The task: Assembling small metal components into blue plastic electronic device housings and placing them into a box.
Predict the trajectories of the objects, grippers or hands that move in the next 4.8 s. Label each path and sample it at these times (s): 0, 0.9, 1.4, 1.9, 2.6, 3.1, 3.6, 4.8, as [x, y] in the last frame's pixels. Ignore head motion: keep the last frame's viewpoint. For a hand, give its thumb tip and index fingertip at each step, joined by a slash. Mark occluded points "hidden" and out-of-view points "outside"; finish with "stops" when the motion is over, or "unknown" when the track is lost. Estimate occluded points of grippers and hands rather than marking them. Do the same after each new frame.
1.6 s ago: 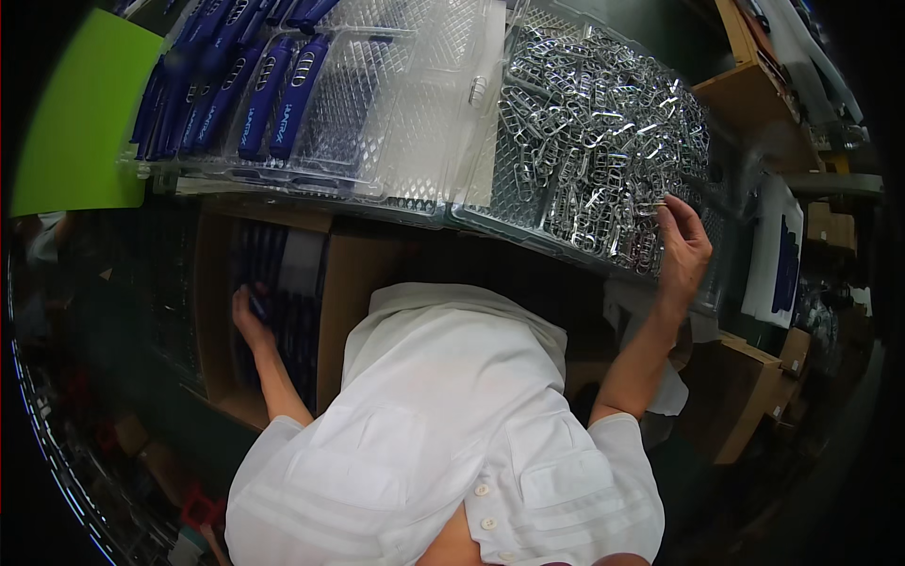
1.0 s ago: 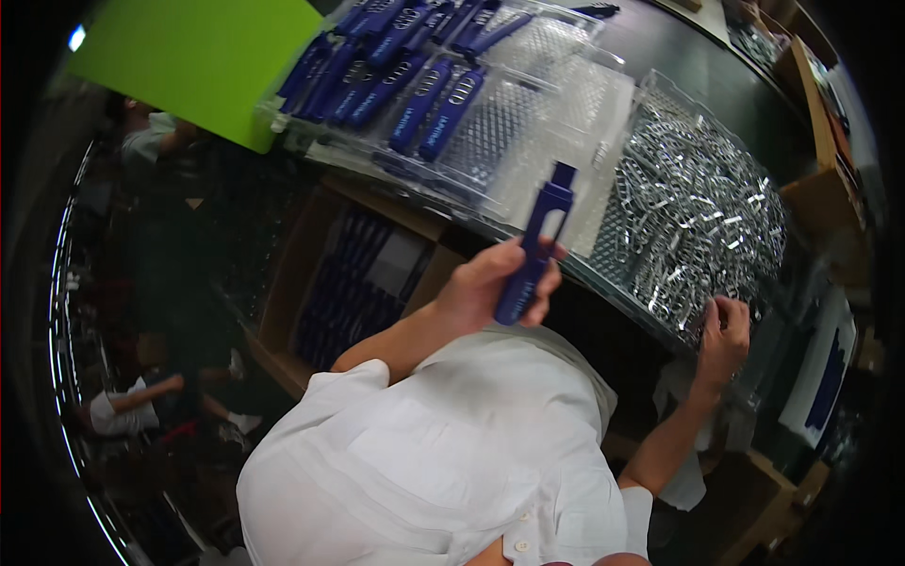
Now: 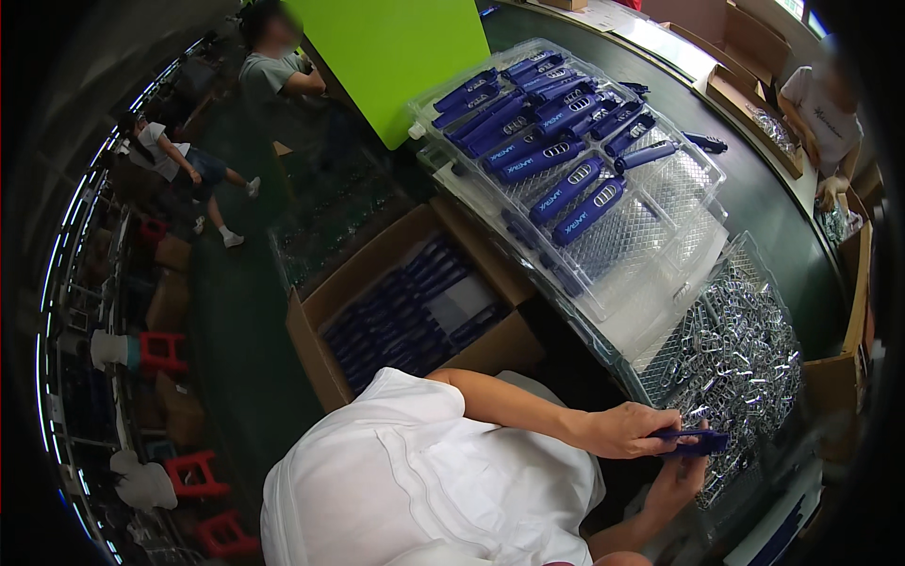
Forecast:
blue plastic housing: [690, 443] [664, 427] [657, 430] [663, 430] [669, 426] [672, 436] [682, 412] [653, 294]
small chrome oval frame: [703, 426] [675, 431] [656, 432] [655, 431] [665, 426] [678, 439] [691, 414] [659, 285]
left hand: [669, 445]/[672, 434] [637, 435]/[656, 428] [630, 438]/[649, 434] [634, 433]/[653, 425] [658, 427]/[659, 425] [644, 447]/[686, 414] [658, 425]/[693, 391] [644, 315]/[643, 291]
right hand: [685, 447]/[696, 431] [689, 435]/[698, 433] [677, 432]/[681, 436] [688, 430]/[717, 423] [674, 422]/[695, 421] [681, 467]/[717, 426] [679, 461]/[708, 431] [684, 469]/[702, 450]

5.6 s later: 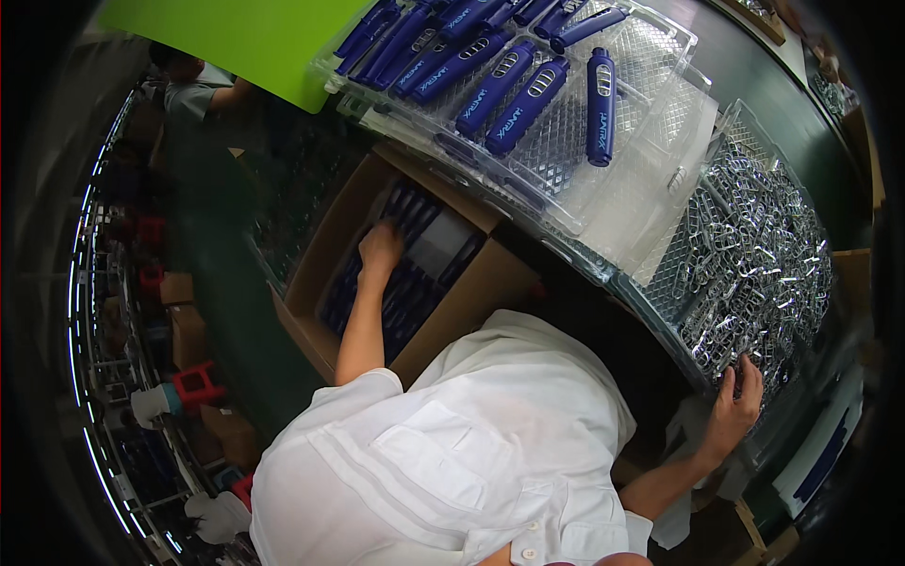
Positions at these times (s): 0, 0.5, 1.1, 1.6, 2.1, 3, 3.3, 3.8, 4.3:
blue plastic housing: hidden hidden hidden hidden hidden [413, 245] [506, 283] [698, 375] [683, 362]
small chrome oval frame: hidden hidden [757, 370] [755, 366] [747, 383] [744, 374] [742, 369] [691, 401] [691, 379]
left hand: [397, 229]/[393, 222] [409, 269]/[403, 258] [413, 227]/[408, 209] [406, 221]/[395, 209] [409, 217]/[408, 202] [402, 232]/[403, 223] [501, 283]/[524, 268] [671, 384]/[687, 361] [647, 377]/[676, 361]
right hand: [736, 370]/[748, 355] [764, 360]/[771, 350] [772, 366]/[774, 361] [760, 373]/[770, 360] [757, 381]/[760, 377] [774, 378]/[782, 369] [749, 373]/[754, 372] [699, 403]/[709, 396] [703, 382]/[716, 379]

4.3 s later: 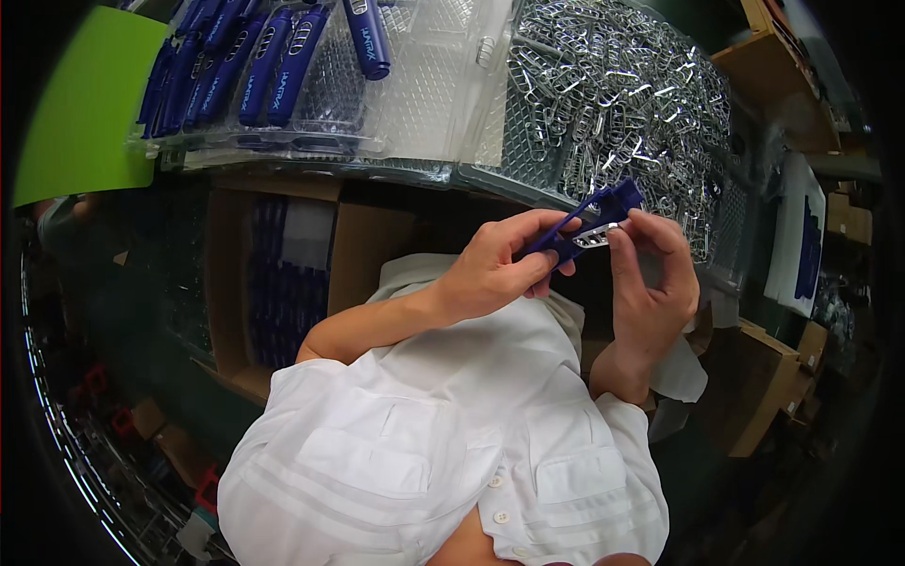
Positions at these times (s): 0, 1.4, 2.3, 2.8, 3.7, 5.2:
blue plastic housing: [583, 222] [579, 222] [625, 239] [627, 234] [401, 22] [362, 88]
small chrome oval frame: [595, 235] hidden [646, 239] [646, 232] [407, 2] [374, 47]
left hand: [549, 256]/[574, 224] [555, 233]/[564, 240] [590, 277]/[608, 208] [597, 278]/[608, 214] [404, 57]/[376, 19] [296, 230]/[288, 224]
right hand: [613, 231]/[626, 221] [576, 219]/[603, 196] [679, 238]/[682, 182] [680, 229]/[679, 175] [672, 208]/[688, 173] [685, 179]/[694, 179]

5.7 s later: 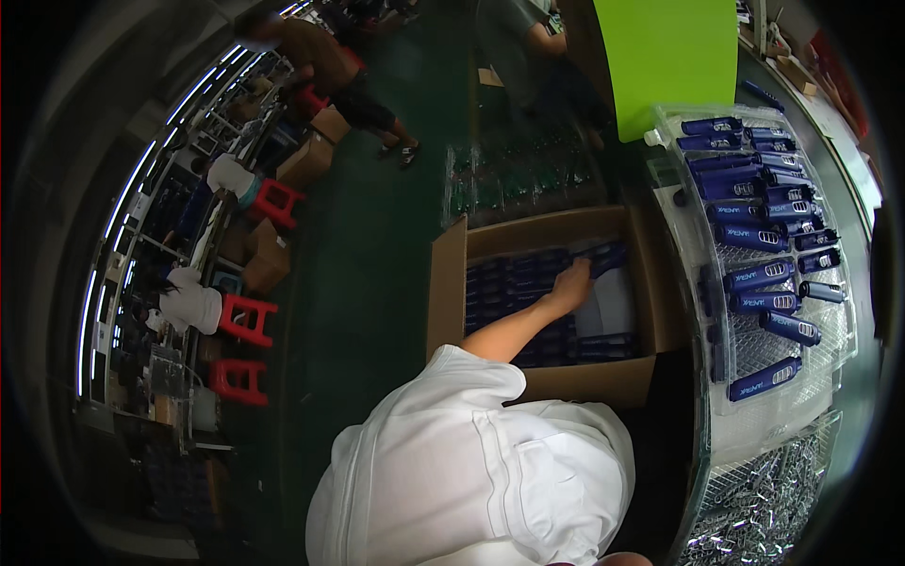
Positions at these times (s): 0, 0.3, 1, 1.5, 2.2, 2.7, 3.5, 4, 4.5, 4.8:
blue plastic housing: [600, 262] [607, 300] [708, 523] [680, 552] [683, 538] [679, 538] [679, 559] [683, 560] [686, 553] [693, 546]
small chrome oval frame: hidden hidden outside [678, 553] [680, 537] [680, 547] [679, 562] outside [692, 559] [700, 551]
left hand: [588, 278]/[590, 257] [598, 303]/[614, 295] [687, 526]/[688, 529] [659, 542]/[668, 547] [660, 531]/[671, 536] [671, 528]/[664, 532] [655, 547]/[700, 547] [657, 548]/[699, 543] [660, 549]/[702, 540] [675, 535]/[703, 540]
right hand: outside outside outside [684, 564]/[693, 565] [694, 546]/[718, 552] [683, 537]/[696, 545] outside unknown

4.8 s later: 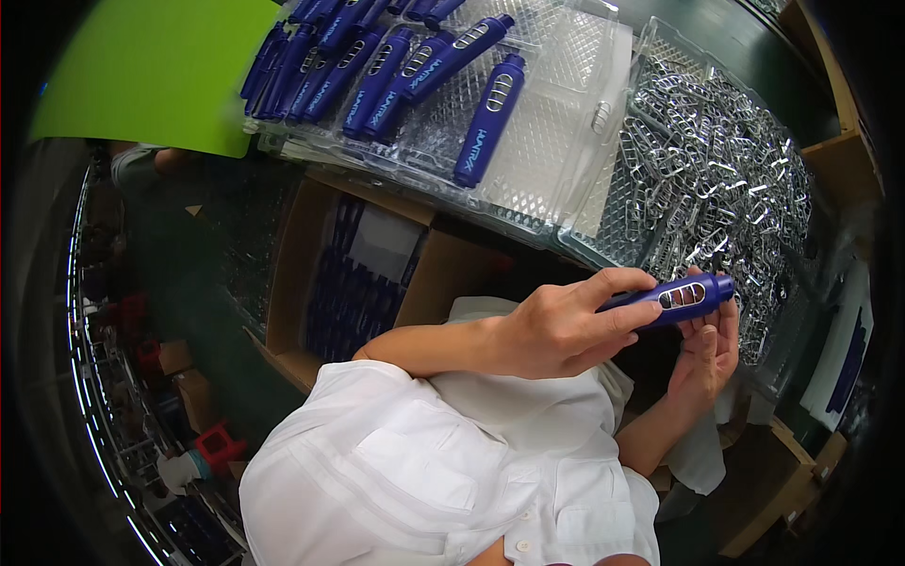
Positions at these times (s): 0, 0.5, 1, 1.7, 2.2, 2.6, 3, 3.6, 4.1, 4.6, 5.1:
blue plastic housing: [667, 301] [429, 111] [442, 113] [432, 117] [425, 122] [438, 104] [440, 130] stops
blue plastic housing: hidden hidden hidden hidden hidden hidden hidden hidden hidden [394, 246] [389, 283]
small chrome oval frame: [682, 296] [433, 100] [447, 100] [440, 97] [442, 89] [443, 71] [450, 98] stops
left hand: [621, 328]/[652, 301] [432, 155]/[426, 121] [434, 148]/[435, 115] [401, 132]/[386, 93] [421, 156]/[420, 121] [436, 151]/[433, 117] [401, 147]/[404, 118] [367, 218]/[368, 208] [432, 250]/[428, 242] [398, 238]/[389, 233] [363, 272]/[399, 252]
right hand: [713, 325]/[721, 277] [749, 341]/[759, 311] [759, 347]/[769, 322] [678, 202]/[685, 182] [704, 205]/[707, 190] [727, 220]/[729, 202] [728, 249]/[731, 230] [743, 255]/[746, 235] [719, 234]/[731, 227] [738, 249]/[748, 245] [764, 265]/[769, 259]

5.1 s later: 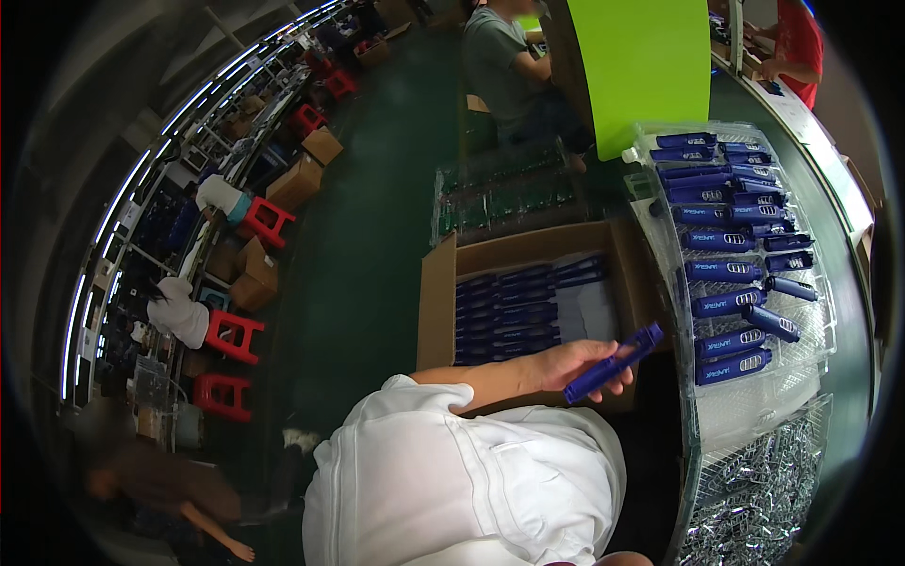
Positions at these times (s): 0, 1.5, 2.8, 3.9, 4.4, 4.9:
blue plastic housing: [614, 364] [696, 493] [673, 540] [675, 536] [666, 537] [670, 547]
small chrome oval frame: hidden [670, 521] [675, 563] [675, 532] [675, 539] [675, 546]
left hand: [617, 343]/[636, 358] [673, 507]/[697, 498] [656, 535]/[667, 542] [653, 524]/[667, 528] [656, 526]/[653, 532] [650, 536]/[689, 537]
right hand: outside [658, 529]/[664, 540] outside [682, 539]/[697, 547] [668, 535]/[683, 539] outside/[699, 556]

